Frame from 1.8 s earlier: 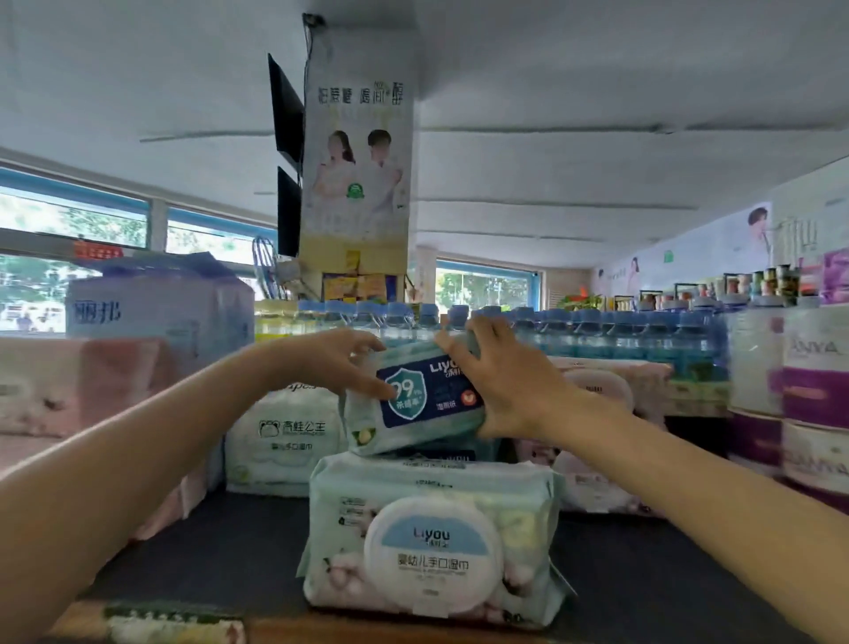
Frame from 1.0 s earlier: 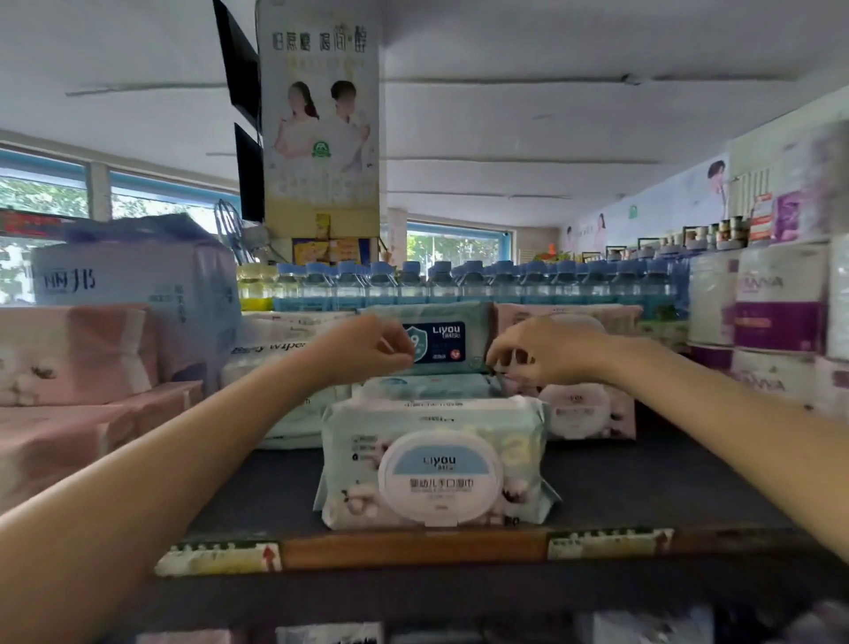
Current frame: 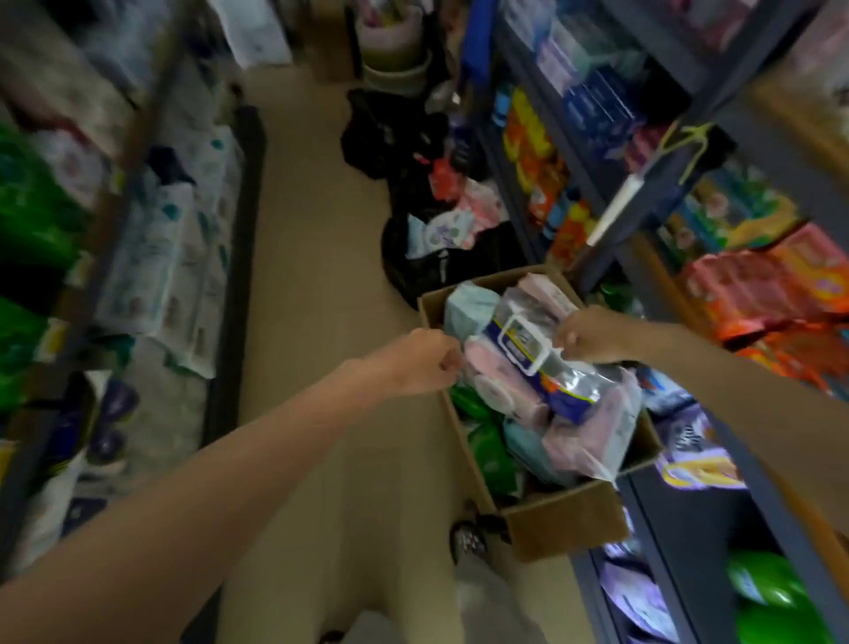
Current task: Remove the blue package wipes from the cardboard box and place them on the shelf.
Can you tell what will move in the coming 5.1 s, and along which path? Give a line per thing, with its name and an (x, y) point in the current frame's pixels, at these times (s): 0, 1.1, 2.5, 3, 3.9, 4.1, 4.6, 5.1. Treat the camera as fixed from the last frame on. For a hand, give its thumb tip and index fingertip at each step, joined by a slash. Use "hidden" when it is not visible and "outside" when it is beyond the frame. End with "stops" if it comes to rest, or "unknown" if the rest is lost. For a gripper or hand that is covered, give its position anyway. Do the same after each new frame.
teal wipes pack with navy label: (471, 309) (474, 319) (26, 99) hidden hidden hidden hidden hidden
left hand: (454, 366)/(455, 364) (431, 339)/(428, 321) outside unknown
right hand: (559, 351)/(553, 345) (468, 293)/(462, 294) outside unknown

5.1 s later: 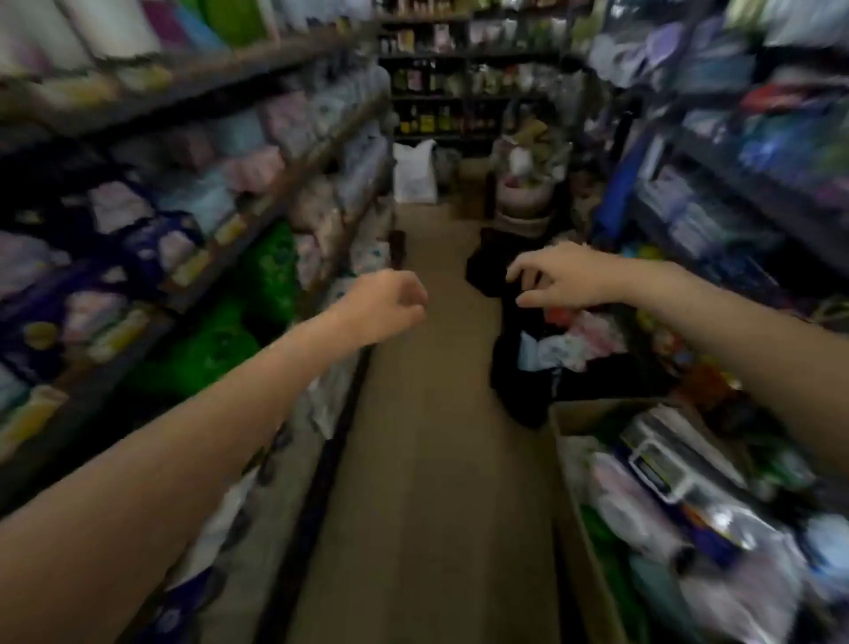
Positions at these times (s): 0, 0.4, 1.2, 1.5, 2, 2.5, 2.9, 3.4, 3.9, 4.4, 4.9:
pink wipes pack with round lid: (634, 507) (634, 507) (634, 507) (634, 507) (638, 502) (555, 332) outside hidden hidden hidden hidden
left hand: (421, 305)/(425, 299) (663, 433)/(660, 427) (605, 482)/(601, 467) (579, 466)/(578, 452) (613, 500)/(596, 453) (508, 359)/(478, 305) (7, 237)/(126, 206) unknown
right hand: (512, 300)/(504, 279) (792, 459)/(781, 450) (626, 474)/(613, 464) (608, 461)/(607, 467) (658, 455)/(650, 463) (559, 271)/(539, 290) outside unknown

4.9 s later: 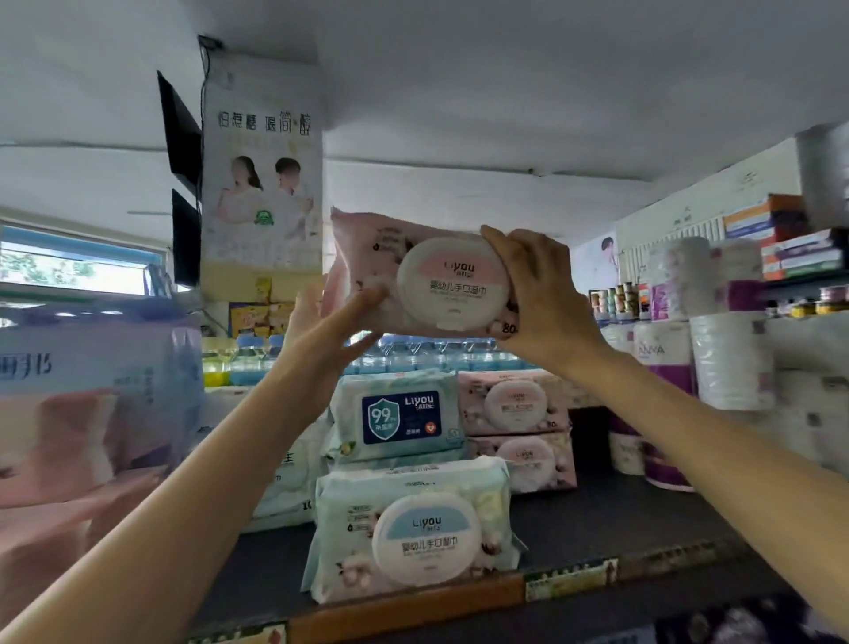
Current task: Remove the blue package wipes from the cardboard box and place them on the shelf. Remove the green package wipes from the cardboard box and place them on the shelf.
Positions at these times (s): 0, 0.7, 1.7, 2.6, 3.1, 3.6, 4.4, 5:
pink wipes pack with round lid: (427, 279) (548, 423) (555, 482) stops
pink wipes pack with round lid: hidden hidden hidden hidden hidden hidden outside (599, 334)
left hand: (398, 290)/(358, 271) (528, 435)/(525, 391) (724, 508)/(708, 488) unknown
right hand: (484, 329)/(486, 230) (601, 444)/(571, 377) (777, 500)/(744, 443) unknown

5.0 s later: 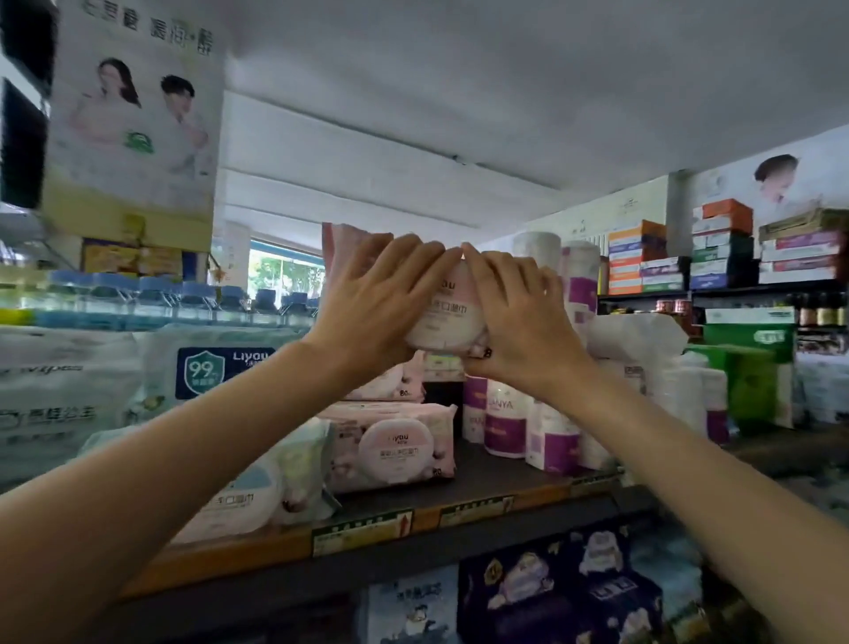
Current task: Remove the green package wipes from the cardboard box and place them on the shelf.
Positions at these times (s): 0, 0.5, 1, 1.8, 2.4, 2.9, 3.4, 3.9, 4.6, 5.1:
pink wipes pack with round lid: (418, 299) (378, 359) (376, 366) hidden hidden hidden hidden hidden hidden hidden
left hand: (410, 345)/(438, 251) (356, 397)/(363, 313) (387, 385)/(404, 332) unknown
right hand: (456, 370)/(471, 256) (401, 403)/(400, 327) (435, 388)/(443, 331) unknown

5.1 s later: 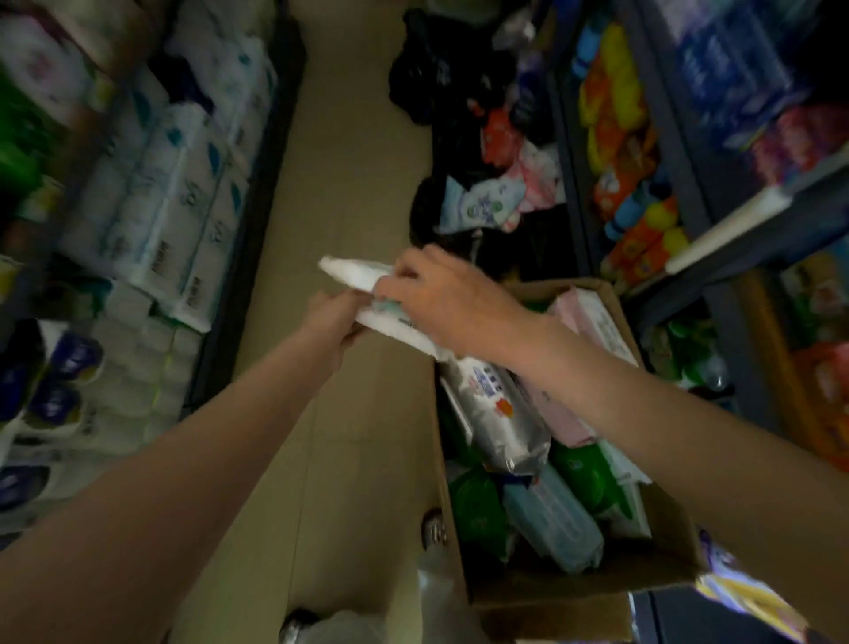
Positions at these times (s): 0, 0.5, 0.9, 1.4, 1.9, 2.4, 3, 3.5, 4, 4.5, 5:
small white baby wipes pack: (395, 327) outside hidden hidden hidden hidden hidden hidden hidden hidden hidden
small white baby wipes pack: (365, 276) outside hidden hidden hidden hidden hidden hidden hidden hidden hidden
silver and navy wipes pack: (494, 405) (494, 405) (494, 405) (494, 405) (494, 405) (494, 405) (494, 405) (494, 405) (494, 405) (494, 405) (486, 389)
left hand: (374, 290)/(376, 290) outside unknown
right hand: (397, 289)/(375, 272) outside unknown

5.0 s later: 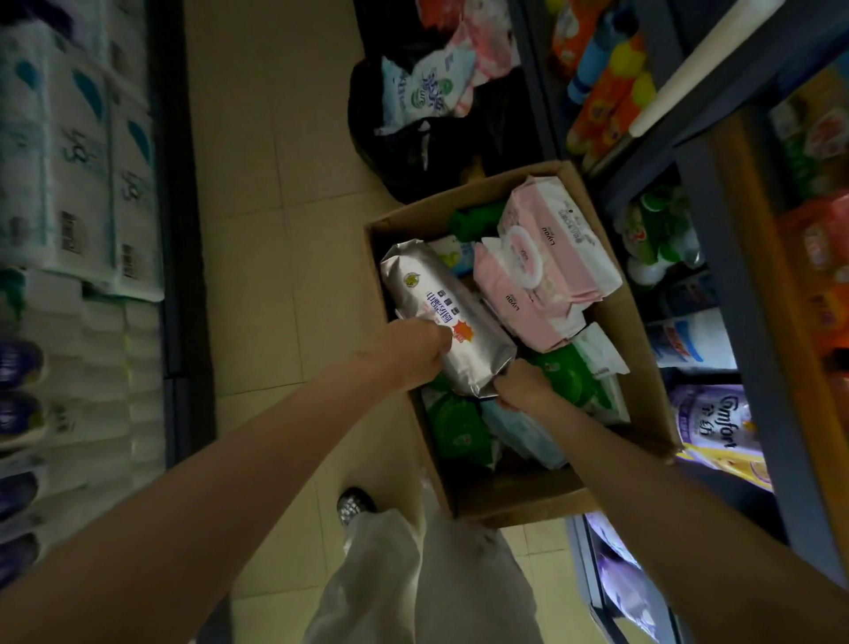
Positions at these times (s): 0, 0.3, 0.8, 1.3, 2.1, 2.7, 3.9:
silver and navy wipes pack: (447, 319) (459, 287) outside hidden hidden hidden hidden
left hand: (433, 345)/(444, 337) (377, 320)/(383, 290) outside unknown
right hand: (497, 384)/(497, 389) (468, 248)/(483, 258) unknown

